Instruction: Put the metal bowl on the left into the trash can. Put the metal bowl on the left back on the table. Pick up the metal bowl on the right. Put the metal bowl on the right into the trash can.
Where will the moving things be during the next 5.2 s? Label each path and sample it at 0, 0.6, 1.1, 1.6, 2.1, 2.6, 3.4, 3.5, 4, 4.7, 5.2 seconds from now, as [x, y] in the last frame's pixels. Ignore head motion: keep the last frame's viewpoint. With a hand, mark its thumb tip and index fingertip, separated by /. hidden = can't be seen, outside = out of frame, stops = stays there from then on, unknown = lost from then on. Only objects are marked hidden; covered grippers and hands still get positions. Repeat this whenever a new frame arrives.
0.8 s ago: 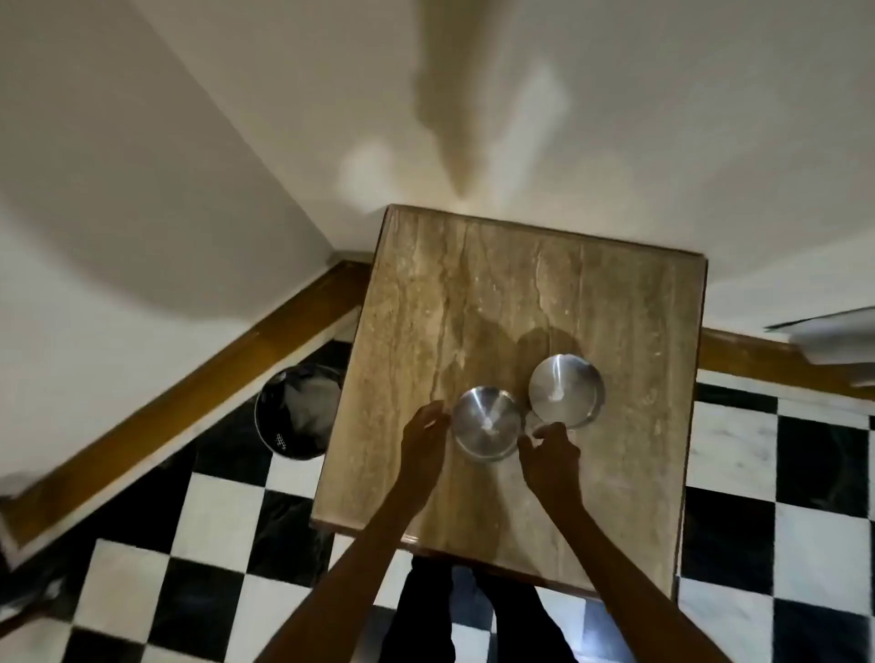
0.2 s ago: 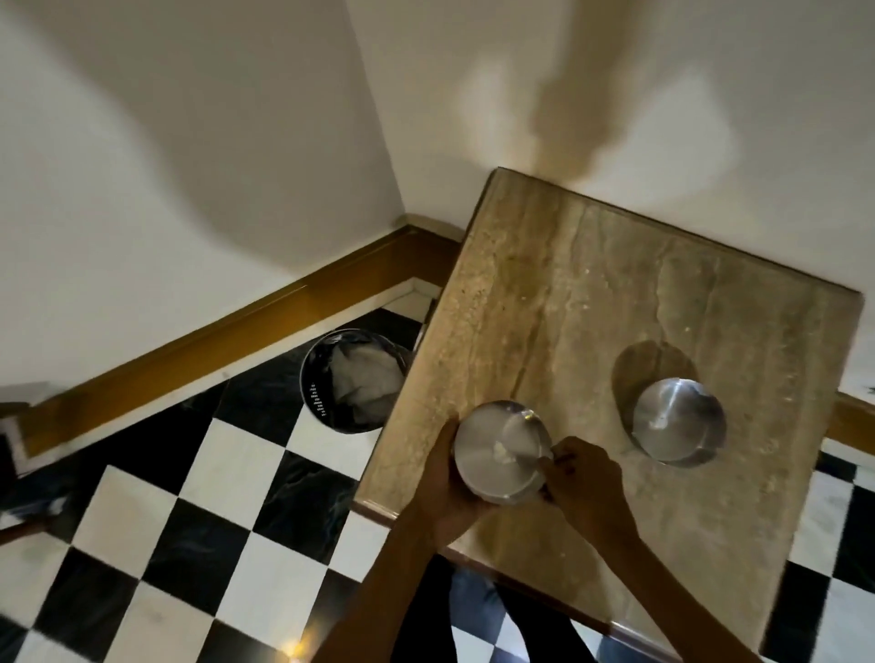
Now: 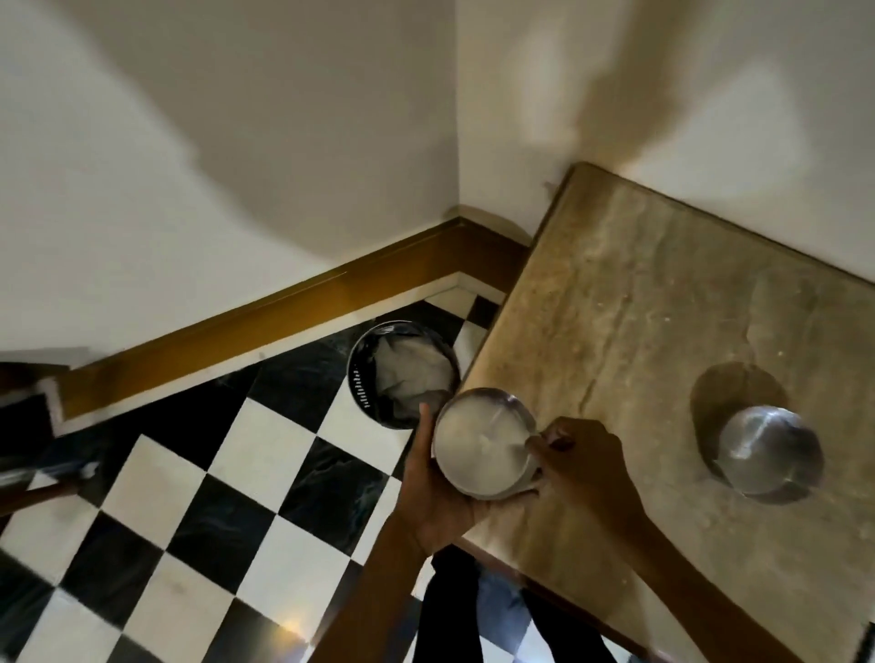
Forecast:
round steel bowl: [484, 443] [397, 371] [387, 370] [389, 369] [394, 369] [443, 389] [634, 408] [641, 390] [683, 319] stops
round steel bowl: [770, 454] [770, 454] [770, 454] [770, 454] [770, 454] [770, 454] [770, 454] [770, 454] [770, 454] [722, 448] [482, 408]
left hand: [438, 408]/[506, 423] [398, 346]/[403, 366] [420, 404]/[377, 341] [421, 400]/[378, 338] [422, 401]/[380, 339] [428, 373]/[450, 368] [608, 391]/[605, 381] [619, 377]/[616, 367] [654, 330]/[661, 316] [694, 432]/[686, 430] [436, 380]/[509, 391]
right hand: [532, 440]/[548, 467] [426, 359]/[420, 353] [384, 421]/[392, 362] [375, 422]/[384, 363] [384, 417]/[392, 358] [487, 400]/[493, 372] [667, 439]/[665, 429] [667, 428]/[668, 414] [727, 372]/[719, 361] [769, 487]/[782, 464] [528, 414]/[527, 394]

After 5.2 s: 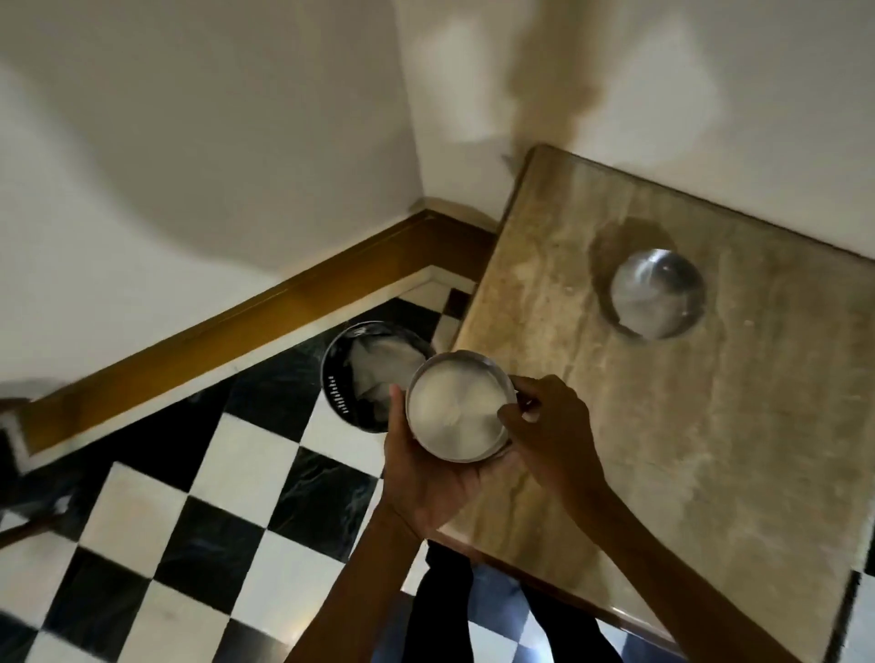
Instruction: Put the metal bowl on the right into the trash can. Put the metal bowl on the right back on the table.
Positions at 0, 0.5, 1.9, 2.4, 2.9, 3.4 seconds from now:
round steel bowl: [461, 406] [377, 365] [377, 370] [458, 382] [682, 411] [737, 341]
left hand: [409, 383]/[486, 386] [393, 385]/[343, 342] [399, 399]/[349, 337] [420, 356]/[465, 356] [689, 417]/[665, 404] [739, 375]/[725, 354]
right hand: [507, 409]/[505, 388] [350, 364]/[361, 319] [357, 443]/[362, 370] [488, 387]/[486, 347] [740, 439]/[736, 413] [780, 393]/[796, 375]

